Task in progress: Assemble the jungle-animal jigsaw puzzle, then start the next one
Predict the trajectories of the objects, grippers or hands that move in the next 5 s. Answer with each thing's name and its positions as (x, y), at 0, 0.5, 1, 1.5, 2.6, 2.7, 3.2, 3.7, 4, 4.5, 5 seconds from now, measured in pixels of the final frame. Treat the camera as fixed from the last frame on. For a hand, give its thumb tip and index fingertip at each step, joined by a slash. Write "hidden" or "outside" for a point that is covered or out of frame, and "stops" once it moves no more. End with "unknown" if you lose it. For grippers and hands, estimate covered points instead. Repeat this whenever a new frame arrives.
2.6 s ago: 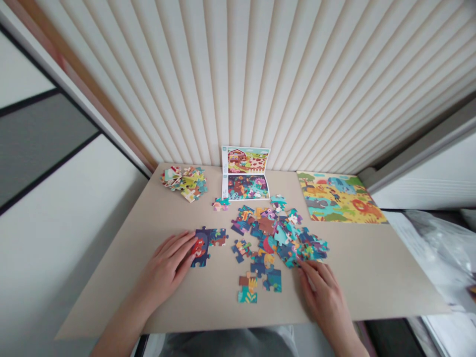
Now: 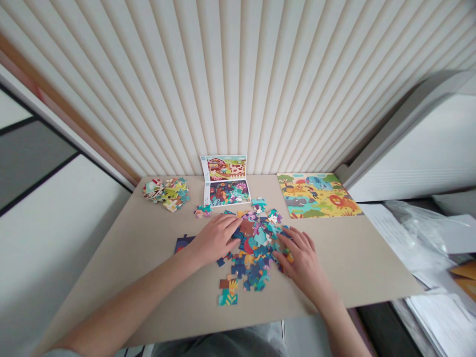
brown and purple puzzle piece: (247, 228) (247, 228) (243, 226) (215, 220) (199, 227) (203, 230) hidden hidden hidden hidden hidden
pink and purple puzzle piece: hidden hidden hidden (249, 220) (249, 220) (249, 220) (249, 220) (251, 221) (248, 217) (229, 215) hidden
left hand: (239, 239)/(246, 221) (239, 239)/(244, 215) (244, 233)/(250, 215) (218, 224)/(222, 208) (205, 233)/(208, 215) (208, 236)/(211, 217) (232, 229)/(236, 216) (252, 229)/(254, 214) (245, 222)/(253, 209) (228, 222)/(233, 208) (245, 226)/(249, 214)
right hand: (277, 253)/(276, 237) (270, 247)/(267, 240) (280, 239)/(276, 232) (260, 252)/(259, 235) (249, 232)/(246, 217) (258, 236)/(255, 220) (262, 226)/(260, 217) (262, 214)/(255, 207) (262, 220)/(256, 215) (249, 231)/(240, 217) (262, 227)/(255, 214)

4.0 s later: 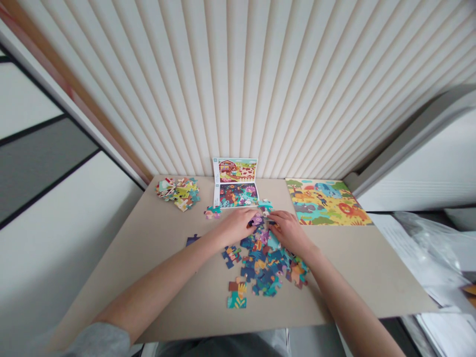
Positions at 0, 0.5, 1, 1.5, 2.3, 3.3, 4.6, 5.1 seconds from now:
brown bear-body puzzle piece: hidden hidden (259, 222) (248, 228) (206, 269) (201, 261) stops
pink and purple puzzle piece: (257, 220) (239, 218) hidden hidden (237, 218) stops
left hand: (254, 225)/(263, 213) (237, 224)/(242, 211) (254, 230)/(259, 218) (245, 225)/(244, 231) (183, 254)/(191, 247) (189, 271)/(193, 241) stops
right hand: (271, 225)/(265, 219) (257, 234)/(249, 220) (271, 232)/(264, 218) (265, 229)/(261, 216) (213, 280)/(210, 259) (215, 270)/(207, 255) (213, 271)/(212, 254) (209, 270)/(208, 258)

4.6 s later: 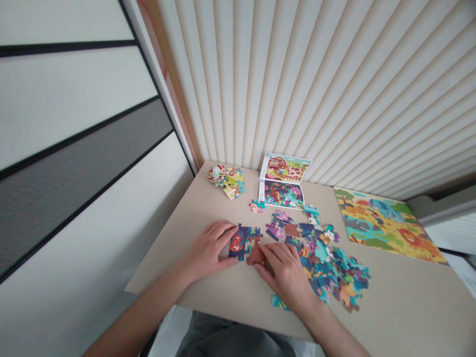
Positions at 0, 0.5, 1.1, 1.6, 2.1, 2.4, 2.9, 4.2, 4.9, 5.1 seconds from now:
left hand: (236, 258)/(241, 228) (235, 255)/(242, 228) (237, 266)/(248, 252) (237, 262)/(248, 250) (231, 250)/(239, 228) (229, 255)/(236, 233) (232, 261)/(235, 233) (230, 256)/(232, 234) (230, 254)/(232, 238) (231, 257)/(233, 239)
right hand: (259, 264)/(259, 248) (254, 262)/(253, 250) (255, 262)/(252, 251) (256, 262)/(252, 252) (261, 263)/(256, 260) (257, 269)/(254, 265) (270, 282)/(262, 272) (290, 302)/(285, 292) (299, 293)/(293, 279) (296, 297)/(288, 286)

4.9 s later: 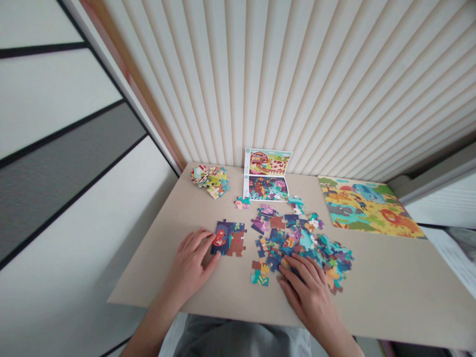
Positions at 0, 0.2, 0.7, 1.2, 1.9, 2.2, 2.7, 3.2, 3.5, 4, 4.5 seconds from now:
teal puzzle piece with yellow leaf and brown corner: (260, 274) (260, 274) (260, 274) (262, 275) (251, 286) stops
navy puzzle piece with turquoise edge: hidden hidden hidden hidden (296, 283) (296, 283) (296, 280) (277, 288) (271, 288) stops
left hand: (216, 253)/(218, 237) (218, 255)/(218, 237) (219, 262)/(225, 246) (250, 287)/(258, 263) (238, 292)/(250, 272) stops
right hand: (285, 282)/(279, 270) (281, 286)/(274, 276) (269, 289)/(262, 281) (303, 279)/(295, 268) (311, 296)/(311, 281) (306, 297)/(310, 278) (303, 297)/(309, 279) (275, 304)/(282, 286) (278, 308)/(282, 287) (297, 294)/(298, 275) (298, 294)/(298, 273)

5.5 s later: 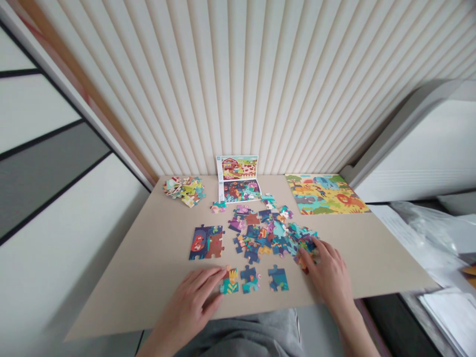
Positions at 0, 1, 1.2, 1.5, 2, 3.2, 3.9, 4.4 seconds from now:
orange and teal puzzle piece: (303, 257) (303, 257) (303, 257) (303, 257) (304, 257) (221, 270) (216, 277) (212, 278)
purple, blue and green puzzle piece: (311, 246) (329, 253) (335, 259) stops
left hand: (217, 292)/(227, 271) (218, 293)/(226, 270) (218, 293)/(226, 270) (218, 292)/(226, 270) (218, 292)/(227, 270) (219, 288)/(211, 268) (211, 295)/(207, 276) (207, 292)/(207, 268)
right hand: (303, 251)/(311, 239) (332, 266)/(332, 243) (340, 273)/(336, 249) (313, 272)/(317, 249) (309, 271)/(312, 248) (237, 280)/(229, 261) (225, 277)/(220, 270) (220, 290)/(214, 277)

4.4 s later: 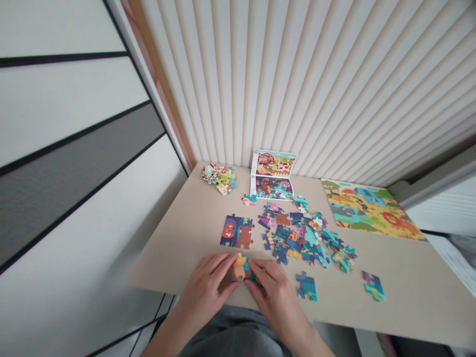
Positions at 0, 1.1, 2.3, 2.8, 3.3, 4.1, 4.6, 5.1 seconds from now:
orange and teal puzzle piece: (241, 267) (242, 257) (241, 256) (241, 256) (242, 256) (255, 244) stops
left hand: (235, 279)/(238, 256) (233, 267)/(236, 248) (233, 265)/(238, 249) (234, 266)/(237, 249) (235, 267)/(236, 247) (228, 261)/(232, 248) stops
right hand: (249, 281)/(244, 267) (246, 271)/(244, 265) (246, 268)/(245, 263) (246, 268)/(245, 263) (248, 269)/(245, 264) (265, 254)/(261, 249) (263, 252)/(259, 247) (261, 253)/(257, 248)

